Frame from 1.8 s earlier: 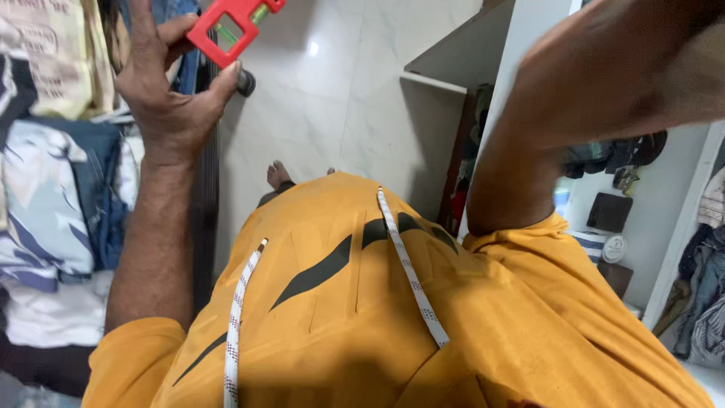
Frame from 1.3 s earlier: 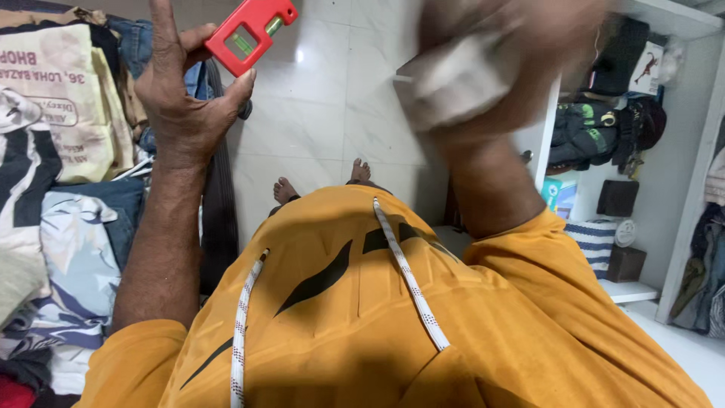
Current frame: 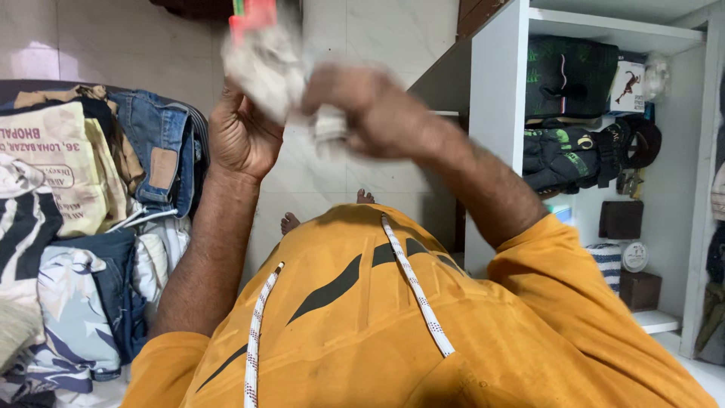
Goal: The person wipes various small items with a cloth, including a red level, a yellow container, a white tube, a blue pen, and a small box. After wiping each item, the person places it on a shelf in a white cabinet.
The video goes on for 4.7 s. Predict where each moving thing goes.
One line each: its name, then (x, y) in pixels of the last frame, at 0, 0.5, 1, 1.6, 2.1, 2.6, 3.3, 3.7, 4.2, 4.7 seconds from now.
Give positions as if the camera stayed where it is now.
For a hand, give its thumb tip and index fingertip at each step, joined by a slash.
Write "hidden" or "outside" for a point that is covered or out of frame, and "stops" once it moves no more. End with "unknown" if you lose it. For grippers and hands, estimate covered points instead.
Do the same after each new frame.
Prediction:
red spirit level: (254, 14) (257, 28) (262, 37) (273, 48) (270, 31) (248, 21) (242, 67) (267, 49) (293, 81) (301, 95)
off-white cloth: (278, 79) (334, 143) (297, 46) (294, 43) (335, 35) (318, 88) (255, 18) (333, 17) (318, 91) (322, 56)
left hand: (222, 66)/(262, 58) (218, 57)/(262, 55) (236, 66)/(274, 54) (249, 71)/(286, 64) (290, 79)/(252, 42) (276, 69)/(211, 21) (288, 92)/(161, 25) (276, 91)/(162, 39) (291, 118)/(182, 46) (289, 125)/(201, 38)
right hand: (348, 98)/(327, 80) (356, 84)/(338, 67) (280, 46)/(280, 6) (295, 42)/outside (368, 2)/(339, 3) (352, 54)/(328, 57) (259, 94)/(247, 50) (324, 11)/(309, 9) (321, 23)/(312, 33) (301, 64)/(291, 55)

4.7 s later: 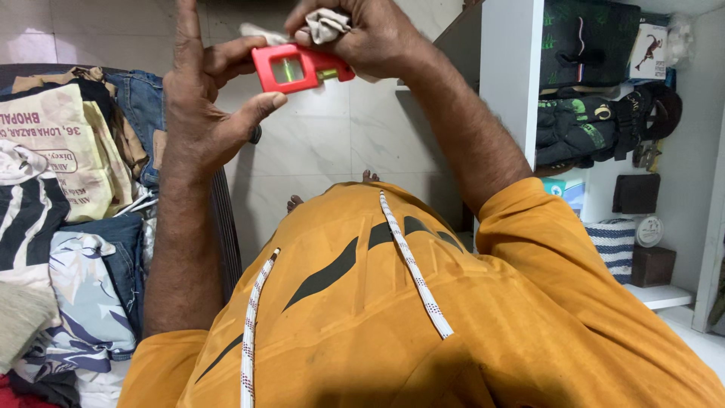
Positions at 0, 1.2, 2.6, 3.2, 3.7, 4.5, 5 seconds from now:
red spirit level: (302, 67) (292, 68) (243, 176) (311, 116) (436, 11) outside outside
off-white cloth: (323, 25) (370, 42) (326, 101) (354, 176) (488, 88) (479, 31) (487, 25)
left hand: (291, 101)/(193, 5) (284, 111)/(225, 92) (204, 159)/(145, 146) (276, 153)/(253, 81) (398, 17)/(393, 34) outside outside
right hand: (302, 35)/(290, 25) (379, 5)/(377, 13) (314, 219)/(318, 127) (385, 56)/(376, 123) outside/(513, 12) (513, 7)/outside (497, 20)/(530, 4)

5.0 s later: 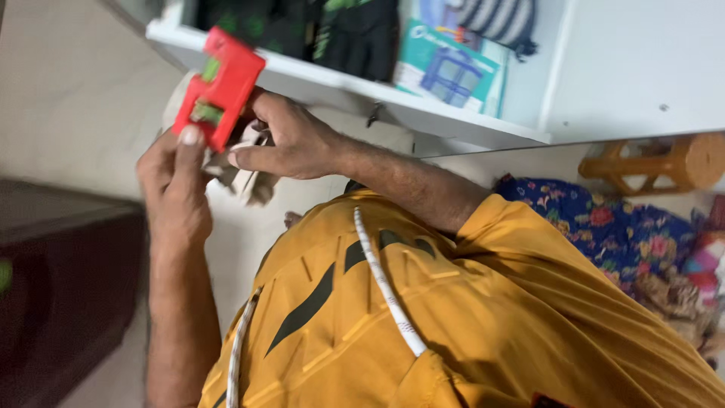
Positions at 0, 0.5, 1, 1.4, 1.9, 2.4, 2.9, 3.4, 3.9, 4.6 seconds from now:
red spirit level: (220, 88) (332, 37) outside outside outside outside outside outside outside outside
off-white cloth: (240, 159) (318, 96) (328, 73) (337, 69) (337, 83) (322, 93) (361, 65) (381, 36) (346, 15) (355, 13)
left hand: (189, 135)/(211, 138) (308, 65)/(300, 79) (333, 68)/(322, 57) (342, 65)/(331, 54) (342, 77)/(329, 66) (330, 87)/(315, 82) (362, 47)/(337, 23) (384, 23)/(376, 6) (355, 6)/outside (359, 4)/outside
right hand: (237, 151)/(222, 102) (368, 25)/outside outside outside outside outside outside outside outside outside

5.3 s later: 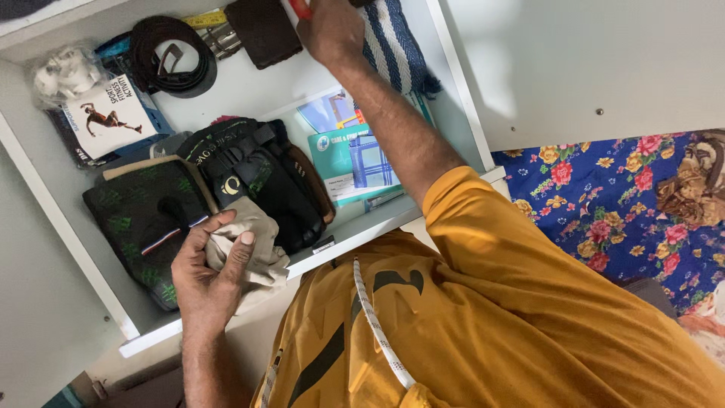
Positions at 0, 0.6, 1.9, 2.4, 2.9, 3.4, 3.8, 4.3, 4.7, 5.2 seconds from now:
off-white cloth: (249, 247) (245, 245) (244, 251) (238, 248) (245, 268) (304, 394) outside outside outside outside
left hand: (248, 239)/(234, 218) (244, 239)/(229, 220) (244, 244)/(228, 224) (236, 245)/(212, 225) (259, 300)/(188, 267) (328, 400)/outside outside outside outside outside
right hand: (306, 24)/(314, 14) (301, 28)/(313, 11) (288, 60)/(288, 56) unknown

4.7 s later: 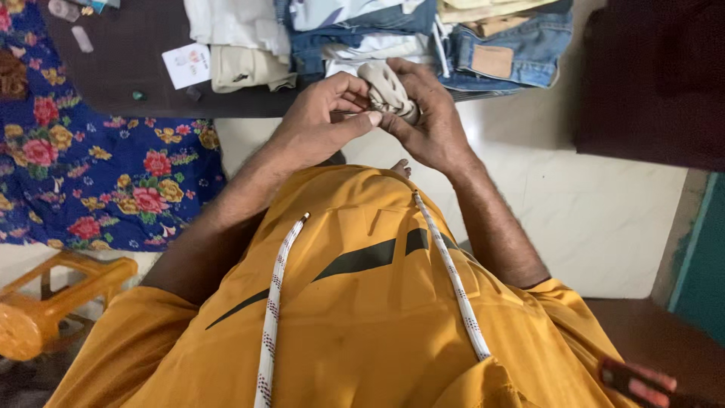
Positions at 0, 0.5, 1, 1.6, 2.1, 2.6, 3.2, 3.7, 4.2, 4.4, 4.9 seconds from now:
off-white cloth: (389, 93) (237, 66) (129, 50) (147, 60) (98, 11) (144, 58) outside (90, 19) (150, 46) (113, 34) (103, 58)
round yellow container: hidden hidden outside outside outside (42, 4) outside outside outside outside outside
left hand: (376, 119)/(371, 94) (219, 89)/(228, 71) outside outside outside (81, 38)/outside (81, 25)/outside (53, 0)/outside (65, 32)/outside (59, 33)/outside (95, 43)/outside
right hand: (375, 118)/(380, 85) (222, 94)/(234, 71) (118, 75)/(133, 51) (128, 80)/(152, 62) (89, 28)/(108, 5) outside/(151, 1) (39, 13)/outside (103, 28)/(112, 14) outside/(152, 2) outside outside

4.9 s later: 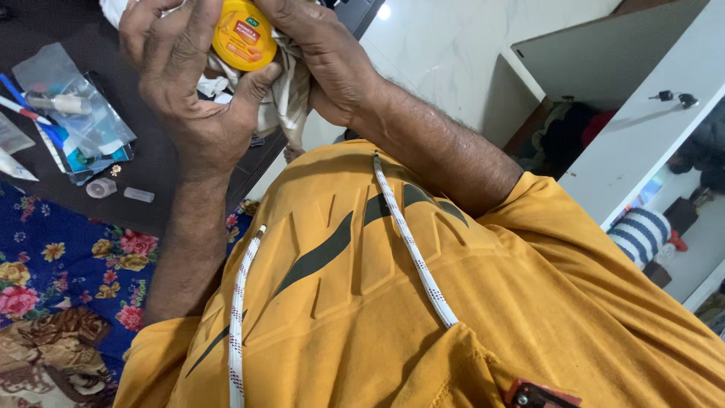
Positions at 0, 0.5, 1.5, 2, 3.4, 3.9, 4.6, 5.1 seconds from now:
off-white cloth: (285, 96) outside outside outside outside outside outside outside
round yellow container: (244, 35) outside outside outside hidden hidden hidden outside
left hand: (285, 75)/(223, 1) outside outside outside outside outside outside outside
right hand: (279, 0)/(239, 15) outside outside outside (635, 259)/(629, 264) unknown

